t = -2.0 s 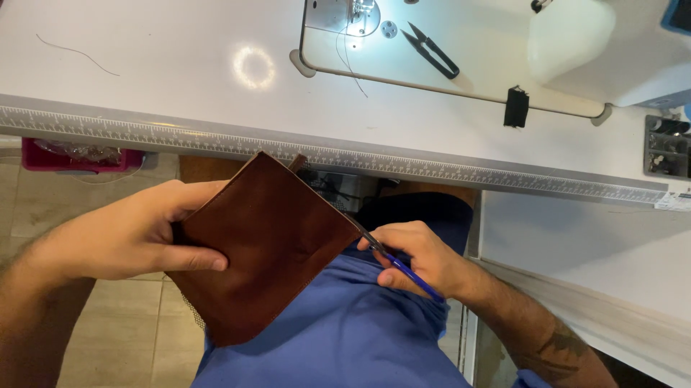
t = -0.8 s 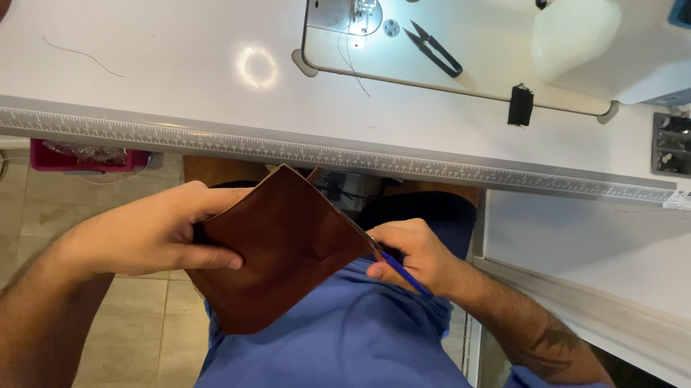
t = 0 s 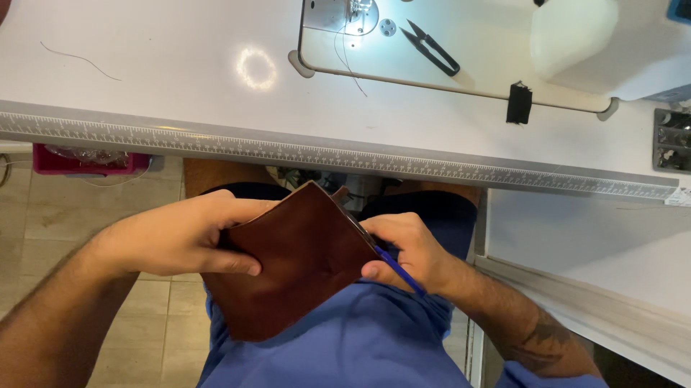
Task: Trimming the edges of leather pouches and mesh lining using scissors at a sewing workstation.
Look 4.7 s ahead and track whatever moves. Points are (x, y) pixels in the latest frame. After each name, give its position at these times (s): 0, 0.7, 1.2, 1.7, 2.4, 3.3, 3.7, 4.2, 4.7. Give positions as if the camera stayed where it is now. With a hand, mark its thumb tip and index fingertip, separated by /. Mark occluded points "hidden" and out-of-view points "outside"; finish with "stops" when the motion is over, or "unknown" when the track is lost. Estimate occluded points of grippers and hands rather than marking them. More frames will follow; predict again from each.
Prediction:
brown leather pouch with dark mesh side: (289, 262) (288, 262) (215, 234) (284, 282) (265, 140) (245, 111) (233, 98) (178, 66) (140, 104)
blue-handled scissors: (382, 253) (380, 237) (403, 226) (412, 203) (440, 209) (381, 245) (385, 251) (380, 258) (363, 175)
left hand: (262, 273)/(310, 223) (261, 271)/(310, 225) (217, 212)/(288, 179) (266, 263)/(336, 204) (232, 175)/(276, 142) (234, 91)/outside (212, 82)/(200, 27) (139, 45)/(128, 20) (70, 106)/(42, 54)
right hand: (366, 271)/(348, 238) (366, 255)/(362, 242) (387, 255)/(385, 204) (392, 208)/(416, 174) (412, 221)/(425, 180) (363, 257)/(372, 222) (369, 264)/(375, 232) (363, 267)/(362, 234) (334, 185)/(338, 165)

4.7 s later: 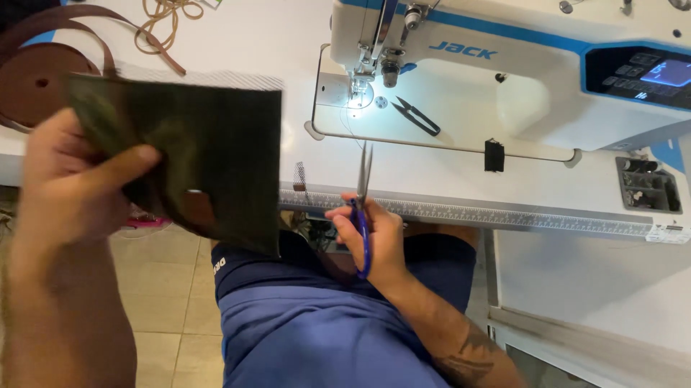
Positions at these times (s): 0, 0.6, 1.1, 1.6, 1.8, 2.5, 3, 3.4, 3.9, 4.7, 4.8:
brown leather pouch with dark mesh side: (200, 156) (191, 242) (238, 261) (260, 213) (277, 226) (313, 277) (311, 269) (313, 270) (312, 270) (315, 275) (317, 276)
blue-handled scissors: (361, 210) (333, 205) (366, 276) (386, 242) (387, 231) (407, 243) (389, 293) stops
left hand: (157, 157)/(145, 125) (146, 218)/(164, 187) (221, 238)/(242, 230) (225, 251)/(248, 219) (294, 273)/(312, 245) (306, 256)/(294, 255) (297, 251)/(289, 255) (303, 252)/(296, 257) (302, 253)/(297, 259) (304, 258)/(292, 265) (306, 259)/(298, 265)
right hand: (338, 218)/(341, 203) (310, 222)/(306, 202) (361, 304)/(339, 267) (372, 262)/(355, 238) (370, 257)/(354, 212) (388, 272)/(373, 244) (382, 326)/(370, 296) (375, 315)/(370, 296) (374, 308)/(370, 296) (374, 315)/(365, 298) (373, 312)/(363, 295)

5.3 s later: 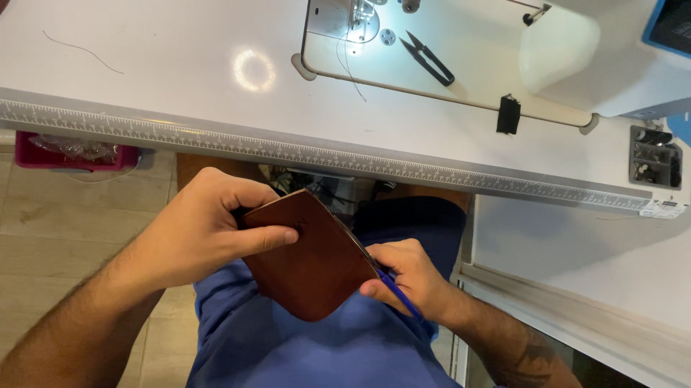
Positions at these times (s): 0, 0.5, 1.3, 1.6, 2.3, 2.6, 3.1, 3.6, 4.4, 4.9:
brown leather pouch with dark mesh side: (306, 257) (313, 261) (314, 264) (314, 267) (311, 275) (309, 274) (187, 71) (160, 50) (134, 89) (106, 77)
blue-handled scissors: (383, 277) (382, 269) (378, 267) (375, 267) (363, 254) (362, 251) (391, 232) (395, 229) (392, 209) (332, 156)
left hand: (296, 236)/(287, 241) (305, 239)/(285, 246) (309, 241)/(283, 247) (310, 242)/(292, 245) (310, 249)/(293, 251) (302, 248)/(289, 249) (204, 18)/(181, 19) (265, 65)/(244, 52) (219, 90)/(227, 101) (149, 16)/(159, 22)
right hand: (364, 289)/(361, 275) (370, 291)/(351, 262) (363, 284)/(354, 264) (360, 283)/(351, 263) (349, 278)/(339, 252) (344, 269)/(338, 248) (374, 255)/(365, 225) (378, 247)/(373, 227) (367, 224)/(382, 194) (304, 167)/(307, 139)

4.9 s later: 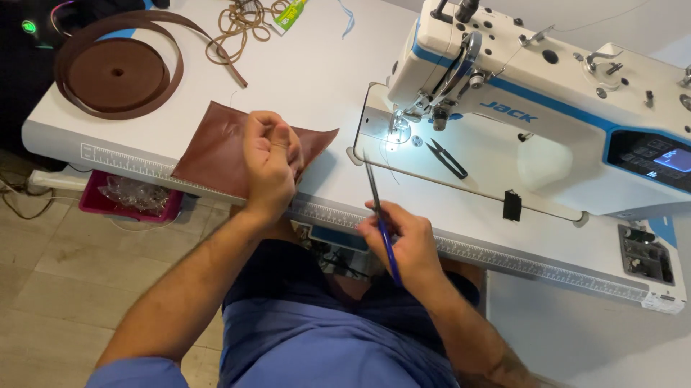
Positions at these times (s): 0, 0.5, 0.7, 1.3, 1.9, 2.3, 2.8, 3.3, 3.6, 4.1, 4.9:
brown leather pouch with dark mesh side: (243, 154) (256, 167) (254, 164) (256, 166) (259, 163) (257, 163) (265, 165) (282, 166) (285, 171) (287, 171) (290, 190)
blue-handled scissors: (381, 221) (342, 174) (340, 177) (388, 243) (384, 244) (386, 239) (403, 255) (389, 233) (371, 220) (387, 221) (442, 222)
left hand: (280, 122)/(283, 126) (308, 141)/(309, 145) (308, 142)/(309, 146) (337, 173)/(329, 179) (343, 171)/(335, 178) (335, 172)/(328, 180) (332, 228)/(333, 204) (298, 174)/(302, 176) (308, 177)/(311, 177) (309, 173)/(311, 172) (337, 236)/(321, 201)
right hand: (360, 227)/(363, 207) (331, 181)/(334, 160) (331, 187)/(336, 168) (382, 256)/(391, 227) (380, 258)/(394, 233) (382, 252)/(393, 232) (391, 265)/(400, 250) (377, 234)/(395, 216) (362, 220)/(382, 202) (374, 218)/(394, 207) (426, 229)/(446, 216)

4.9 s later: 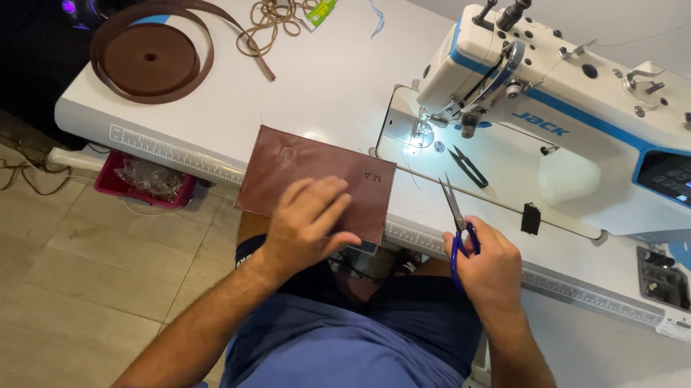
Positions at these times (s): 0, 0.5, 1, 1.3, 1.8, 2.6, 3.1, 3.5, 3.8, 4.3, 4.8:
brown leather pouch with dark mesh side: (315, 183) (318, 184) (317, 191) (317, 216) (252, 218) (255, 237) (262, 261) (284, 259) (285, 258) (285, 251) (278, 257)
blue-handled scissors: (461, 226) (434, 233) (426, 255) (417, 274) (397, 296) (380, 304) (374, 323) (373, 319) (369, 316) (365, 312) (361, 311)
left hand: (359, 232)/(345, 196) (243, 180)/(241, 183) (269, 151)/(270, 144) (292, 179)/(312, 183) (275, 257)/(293, 245) (252, 232)/(248, 212) (269, 287)/(272, 285) (293, 264)/(283, 250) (275, 239)/(266, 221) (287, 257)/(281, 256) (295, 286)/(283, 304)
right hand: (445, 232)/(466, 220) (422, 246)/(434, 227) (412, 263)/(422, 243) (401, 287)/(406, 263) (385, 309)/(388, 285) (368, 319)/(371, 294) (358, 336)/(359, 304) (359, 331)/(360, 303) (355, 328)/(357, 301) (351, 324)/(353, 297) (349, 318)/(356, 295)

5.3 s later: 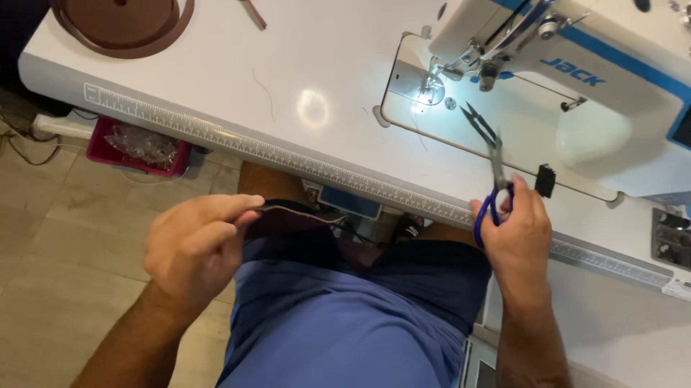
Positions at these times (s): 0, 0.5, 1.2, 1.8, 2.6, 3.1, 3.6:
brown leather pouch with dark mesh side: (286, 217) (348, 212) (398, 220) (333, 154) (315, 111) (315, 119) (311, 117)
blue-handled scissors: (500, 189) (522, 162) stops
left hand: (259, 212)/(236, 232) (325, 197)/(305, 209) (266, 266)/(273, 254) (262, 124)/(262, 95) (236, 121)/(224, 88) (266, 115)/(262, 84) (249, 155)/(226, 108)
right hand: (471, 201)/(507, 180) (485, 202)/(506, 173) (438, 232)/(431, 227) (381, 136)/(375, 139) (362, 138)/(356, 136) (335, 200)/(352, 161) (380, 197)/(401, 164)

